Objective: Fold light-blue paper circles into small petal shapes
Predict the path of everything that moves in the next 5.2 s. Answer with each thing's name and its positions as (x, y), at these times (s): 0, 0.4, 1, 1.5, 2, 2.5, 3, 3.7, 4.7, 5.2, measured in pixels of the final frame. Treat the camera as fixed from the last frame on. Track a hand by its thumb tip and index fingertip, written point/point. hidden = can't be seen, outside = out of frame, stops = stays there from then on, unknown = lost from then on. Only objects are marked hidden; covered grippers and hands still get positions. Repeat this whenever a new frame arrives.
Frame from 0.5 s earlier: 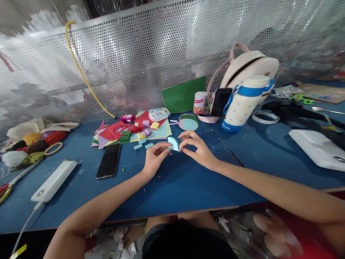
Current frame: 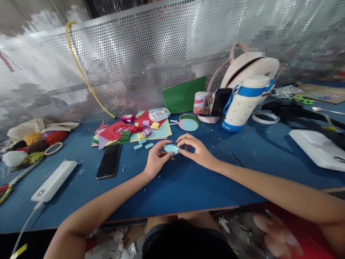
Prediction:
light-blue folded paper circle: (172, 149) (176, 156) (176, 152) (176, 153) (176, 154) (176, 155) (176, 156) (179, 160) (172, 150) (176, 159)
left hand: (176, 152)/(171, 142) (178, 154)/(174, 152) (177, 153)/(173, 152) (177, 155)/(174, 153) (176, 154)/(173, 155) (177, 153)/(171, 155) (179, 153)/(172, 152) (182, 158)/(175, 160) (173, 149)/(167, 154) (178, 152)/(175, 158)
right hand: (179, 149)/(178, 150) (179, 149)/(178, 152) (177, 152)/(178, 151) (176, 150)/(180, 154) (176, 150)/(180, 154) (176, 150)/(176, 146) (175, 150)/(177, 154) (176, 148)/(180, 156) (173, 152)/(176, 160) (176, 158)/(183, 166)

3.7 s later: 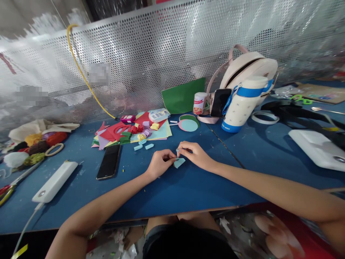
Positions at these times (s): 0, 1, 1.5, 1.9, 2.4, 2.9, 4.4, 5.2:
light-blue folded paper circle: (179, 160) (172, 151) (176, 159) (172, 156) (173, 158) (176, 155) stops
left hand: (182, 159)/(175, 160) (173, 149)/(167, 154) (177, 152)/(174, 158) (173, 149)/(169, 156) (175, 151)/(172, 156) (174, 150)/(168, 161) (174, 152)/(175, 147) (175, 152)/(175, 150)
right hand: (176, 149)/(180, 156) (172, 152)/(176, 160) (176, 159)/(183, 167) (176, 158)/(184, 165) (175, 155)/(180, 161) (176, 149)/(183, 158) stops

